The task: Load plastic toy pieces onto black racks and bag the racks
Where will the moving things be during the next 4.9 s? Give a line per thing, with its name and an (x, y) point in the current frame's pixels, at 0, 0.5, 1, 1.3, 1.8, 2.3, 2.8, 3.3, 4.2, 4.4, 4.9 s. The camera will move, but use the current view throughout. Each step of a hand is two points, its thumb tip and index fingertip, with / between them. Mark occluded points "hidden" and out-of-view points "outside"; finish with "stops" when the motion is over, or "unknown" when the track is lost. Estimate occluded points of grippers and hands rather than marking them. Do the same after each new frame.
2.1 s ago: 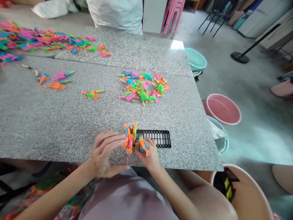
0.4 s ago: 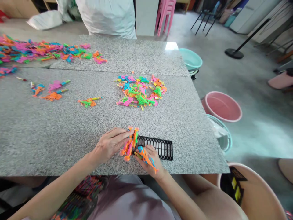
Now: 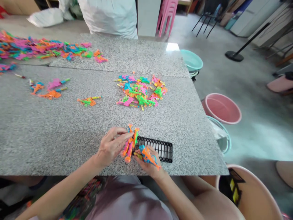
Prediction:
black plastic rack: (152, 149) (152, 150) (151, 149) (151, 145) (152, 144) (151, 141) (151, 142) (146, 138) (146, 144) (143, 145) (142, 142)
orange and blue toy gun: (149, 156) (138, 151) (143, 155) (144, 154) (137, 154) (137, 145) (136, 150) hidden hidden hidden hidden
green toy gun: (142, 100) (142, 100) (142, 100) (142, 100) (142, 100) (142, 100) (142, 100) (142, 100) (176, 109) (178, 112) (133, 131)
left hand: (126, 140)/(134, 136) (127, 145)/(137, 142) (127, 144)/(138, 141) (128, 144)/(139, 140) (128, 142)/(139, 138) (127, 141)/(139, 136) (138, 155)/(145, 142) (135, 145)/(139, 141) (137, 153)/(137, 145) (133, 153)/(133, 144) (128, 152)/(132, 146)
right hand: (135, 157)/(135, 156) (134, 154)/(135, 154) (134, 154)/(136, 155) (136, 152)/(137, 155) (137, 152)/(135, 154) (136, 151)/(135, 149) (135, 150)/(133, 147) (147, 107)/(145, 100) (180, 115)/(179, 112) (176, 119)/(177, 118) (130, 136)/(129, 133)

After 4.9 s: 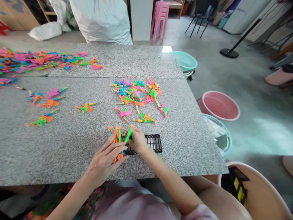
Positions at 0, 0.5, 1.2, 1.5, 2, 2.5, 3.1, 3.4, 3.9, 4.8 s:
green toy gun: (129, 134) (120, 135) (121, 136) (121, 135) (119, 133) (119, 132) (117, 132) (118, 133) stops
green and orange toy gun: (146, 118) (141, 118) (152, 114) (133, 146) (124, 148) (125, 146) (124, 150) (123, 152) (124, 154) (122, 155)
pink and green toy gun: (163, 110) (163, 110) (163, 110) (163, 110) (163, 110) (163, 110) (163, 110) (163, 110) (164, 111) (131, 143)
left hand: (125, 156)/(128, 150) (123, 152)/(125, 149) (123, 155)/(125, 149) (121, 154)/(123, 153) (120, 152)/(127, 141) (123, 155)/(128, 147) (126, 157)/(126, 138) (128, 158)/(129, 140) (123, 158)/(129, 148) (123, 158)/(128, 150)
right hand: (127, 139)/(126, 136) (136, 127)/(132, 122) (153, 125)/(152, 123) (128, 155)/(128, 153) (125, 155)/(125, 150) (136, 153)/(130, 148) (124, 161)/(127, 161) (125, 163)/(127, 161) (166, 119)/(162, 118) (129, 142)/(126, 140)

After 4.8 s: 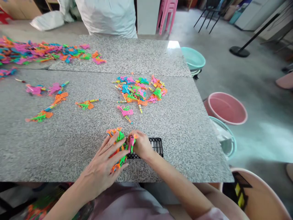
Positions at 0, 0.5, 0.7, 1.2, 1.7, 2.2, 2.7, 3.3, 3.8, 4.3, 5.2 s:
black plastic rack: (139, 148) (129, 139) (128, 139) (132, 140) (131, 142) (131, 146) (131, 147) (130, 148) (129, 143) (127, 145) (125, 145)
pink toy gun with green trim: (126, 112) (126, 112) (124, 111) (131, 147) (121, 149) (116, 154) (117, 155) (115, 157) hidden hidden hidden
blue and orange toy gun: hidden hidden hidden hidden hidden hidden (151, 118) (125, 136) (117, 135) (115, 136) (112, 131)
pink and orange toy gun: hidden hidden hidden hidden hidden hidden (152, 108) (152, 108) (150, 107) (150, 126) (120, 149)
left hand: (123, 160)/(129, 152) (124, 157)/(127, 148) (122, 153)/(124, 146) (118, 156)/(124, 150) (117, 153)/(122, 143) (119, 161)/(125, 150) (119, 158)/(125, 150) (121, 158)/(125, 151) (120, 156)/(123, 152) (117, 157)/(121, 153) (116, 154)/(123, 139)
right hand: (129, 142)/(126, 140) (124, 133)/(125, 121) (125, 120)/(127, 114) (129, 151)/(129, 150) (124, 151)/(123, 148) (137, 111)/(141, 106) (143, 133)/(146, 132) (124, 137)/(122, 133) (154, 113)/(149, 110) (156, 114)/(152, 116) (123, 152)/(122, 152)

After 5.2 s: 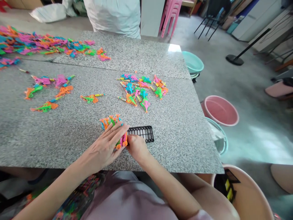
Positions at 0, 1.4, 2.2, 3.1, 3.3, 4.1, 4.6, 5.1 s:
black plastic rack: (131, 136) (131, 136) (130, 135) (127, 133) (126, 135) (126, 133) (125, 133) (124, 135)
green and pink toy gun: (145, 105) (130, 128) (124, 123) (121, 120) (121, 121) (119, 121) stops
green and blue toy gun: (143, 94) (143, 94) (143, 94) (149, 111) (139, 133) (130, 135) (122, 135) (118, 133)
orange toy gun with green trim: (131, 100) (131, 100) (131, 100) (131, 100) (131, 100) (131, 100) (131, 100) (129, 108)
left hand: (122, 144)/(130, 129) (119, 144)/(128, 137) (121, 144)/(128, 139) (117, 142)/(124, 138) (117, 143)/(124, 139) (118, 142)/(123, 136) (120, 144)/(127, 132) (114, 151)/(123, 137)
right hand: (126, 144)/(125, 145) (126, 130)/(125, 128) (125, 127)/(123, 123) (152, 115)/(150, 116) (135, 139)/(136, 135) (126, 143)/(127, 140) (128, 135)/(127, 130) (128, 113)/(126, 113)

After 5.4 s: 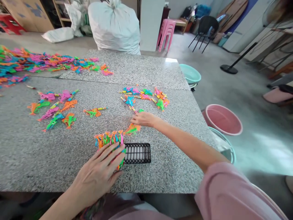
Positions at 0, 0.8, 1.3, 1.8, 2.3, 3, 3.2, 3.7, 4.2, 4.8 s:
orange toy gun with green trim: (133, 128) (126, 140) (125, 137) (124, 138) (124, 138) hidden hidden hidden hidden hidden
pink and green toy gun: (141, 112) (141, 112) (141, 113) (147, 131) (139, 156) (132, 160) (125, 157) (119, 149) hidden hidden
blue toy gun: (130, 101) (130, 101) (130, 101) (130, 101) (130, 101) (130, 101) (130, 101) (130, 101) (142, 125) (152, 130)
left hand: (123, 166)/(126, 155) (124, 166)/(130, 155) (120, 167)/(128, 152) (121, 167)/(126, 153) (120, 170)/(125, 143) (122, 168)/(126, 142) (122, 168)/(127, 142) (126, 168)/(130, 151) (118, 168)/(128, 158) (121, 165)/(126, 156)
right hand: (137, 120)/(135, 124) (123, 142)/(123, 145) (140, 126)/(137, 121) (146, 122)/(146, 125) (129, 160)/(129, 162) (131, 160)/(130, 163) (129, 159)/(127, 160) (132, 114)/(130, 108) (145, 128)/(142, 127) (162, 132)/(157, 127)

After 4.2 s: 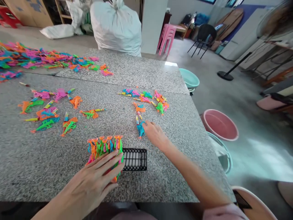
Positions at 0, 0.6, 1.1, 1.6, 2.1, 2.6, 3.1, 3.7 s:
blue toy gun: (141, 128) (151, 133) (126, 147) (122, 146) (121, 147) (122, 149) (122, 147) hidden
orange toy gun with blue trim: (140, 108) (140, 108) (140, 108) (140, 108) (144, 107) (139, 160) (134, 156) (125, 159)
left hand: (114, 176)/(126, 164) (117, 172)/(124, 162) (118, 171)/(126, 162) (118, 174)/(127, 165) (117, 173)/(125, 164) (119, 177)/(122, 167) (118, 178)/(121, 166) (120, 177)/(128, 151)
right hand: (143, 131)/(141, 130) (161, 136)/(156, 131) (125, 152)/(124, 147) (122, 150)/(121, 149) (149, 114)/(146, 113) (128, 166)/(128, 166) (126, 163)/(125, 163) (124, 160)/(124, 160)

